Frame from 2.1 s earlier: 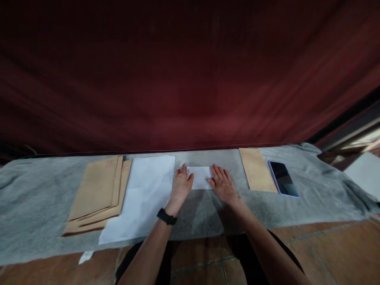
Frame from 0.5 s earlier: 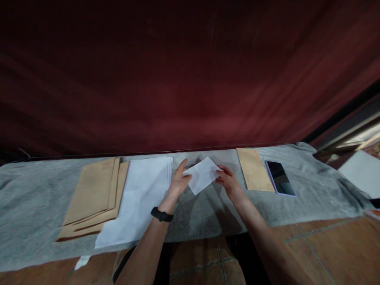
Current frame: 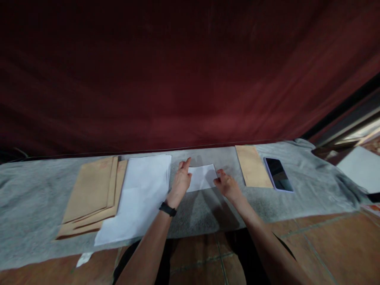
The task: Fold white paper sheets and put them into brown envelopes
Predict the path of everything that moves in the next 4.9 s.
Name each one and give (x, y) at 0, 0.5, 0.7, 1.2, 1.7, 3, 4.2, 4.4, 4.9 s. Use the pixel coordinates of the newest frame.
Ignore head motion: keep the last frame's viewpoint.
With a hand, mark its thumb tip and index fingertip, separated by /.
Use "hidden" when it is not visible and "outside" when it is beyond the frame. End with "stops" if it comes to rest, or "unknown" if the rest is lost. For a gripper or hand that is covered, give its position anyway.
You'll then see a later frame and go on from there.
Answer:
folded white paper sheet: (202, 177) (201, 176) (200, 174) (201, 176) (201, 177) (200, 178) (205, 173) (202, 171) (204, 167)
left hand: (188, 174)/(190, 158) (193, 172)/(193, 161) (206, 178)/(200, 167) (202, 181)/(195, 169) (192, 182)/(187, 171) (197, 194)/(191, 179) (196, 176)/(188, 164) (191, 170)/(185, 162) (195, 173)/(193, 171)
right hand: (218, 179)/(217, 173) (200, 184)/(198, 173) (202, 186)/(198, 173) (208, 180)/(207, 168) (215, 178)/(214, 167) (205, 185)/(204, 172) (213, 170)/(214, 174) (215, 169)/(215, 170) (214, 172)/(212, 169)

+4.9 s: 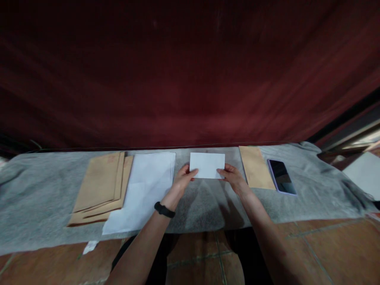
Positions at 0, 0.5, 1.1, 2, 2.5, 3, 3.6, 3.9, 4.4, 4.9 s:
folded white paper sheet: (207, 165) (207, 171) (206, 174) (206, 175) (206, 174) (206, 175) (206, 169) (208, 171) (208, 170) (201, 181)
left hand: (199, 171)/(197, 169) (196, 178)/(196, 177) (193, 178)/(189, 171) (201, 182)/(196, 170) (202, 183)/(199, 171) (200, 187)/(203, 176) (197, 169)/(196, 167) (195, 167)/(195, 169) (195, 169)/(194, 171) (186, 174)/(192, 167)
right hand: (217, 171)/(216, 168) (222, 169)/(221, 166) (203, 185)/(202, 173) (217, 182)/(217, 171) (209, 187)/(208, 173) (208, 188)/(207, 175) (215, 173)/(211, 173) (217, 169)/(217, 169) (219, 170)/(218, 170) (219, 186)/(209, 183)

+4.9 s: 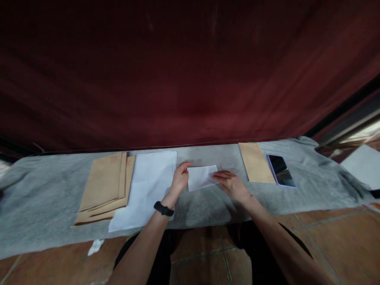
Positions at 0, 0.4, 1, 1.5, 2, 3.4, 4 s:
left hand: (188, 171)/(193, 164) (207, 188)/(207, 177) (207, 188)/(206, 178) (207, 189)/(206, 179) (206, 189)/(207, 180) (204, 194)/(202, 182) (200, 185)/(195, 173)
right hand: (220, 182)/(210, 179) (219, 185)/(211, 180) (215, 187)/(211, 175) (214, 187)/(211, 175) (215, 187)/(211, 176) (214, 195)/(214, 183) (209, 183)/(211, 171)

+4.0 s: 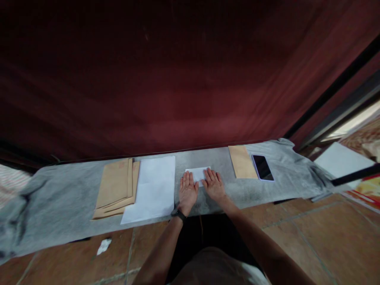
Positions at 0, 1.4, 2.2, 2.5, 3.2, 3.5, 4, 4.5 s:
folded white paper sheet: (199, 177) (198, 177) (197, 171) (204, 185) stops
left hand: (196, 183)/(191, 173) (196, 185)/(193, 175) (180, 182)/(177, 174) (193, 185)/(194, 177) (198, 194)/(193, 182) (207, 204)/(202, 190) (201, 208)/(202, 194) (203, 200)/(203, 188)
right hand: (204, 182)/(205, 172) (206, 175)/(203, 168) (210, 176)/(206, 176) (214, 195)/(208, 191) (210, 191)/(211, 180) (213, 192)/(213, 180) (206, 206)/(204, 193) (213, 200)/(211, 189)

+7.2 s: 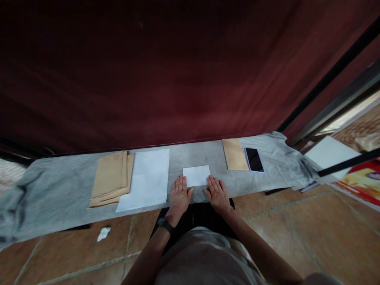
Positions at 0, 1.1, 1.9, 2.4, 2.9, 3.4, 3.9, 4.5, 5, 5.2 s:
folded white paper sheet: (197, 176) (194, 166) (198, 178) stops
left hand: (191, 189)/(185, 177) (191, 190)/(184, 177) (198, 189)/(196, 177) (196, 186)/(190, 175) (199, 183)/(195, 172) (194, 190)/(193, 178) (197, 201)/(194, 186) (196, 202)/(198, 187) (195, 199)/(196, 187) (196, 190)/(194, 179)
right hand: (207, 191)/(207, 179) (206, 164)/(201, 163) (202, 184)/(200, 176) (205, 183)/(203, 174) (206, 183)/(205, 174) (199, 186)/(196, 177) (204, 185)/(204, 174) (206, 200)/(203, 187) (200, 196)/(200, 184) unknown

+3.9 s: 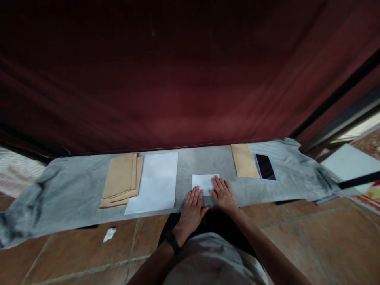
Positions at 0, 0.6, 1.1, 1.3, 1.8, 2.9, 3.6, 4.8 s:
left hand: (205, 208)/(202, 192) (204, 209)/(206, 193) (203, 205)/(204, 193) (204, 196)/(202, 184) (203, 191)/(201, 179) (211, 206)/(210, 190) (209, 203)/(204, 186) (208, 211)/(208, 198)
right hand: (212, 191)/(212, 180) (214, 208)/(212, 194) (208, 203)/(208, 190) unknown

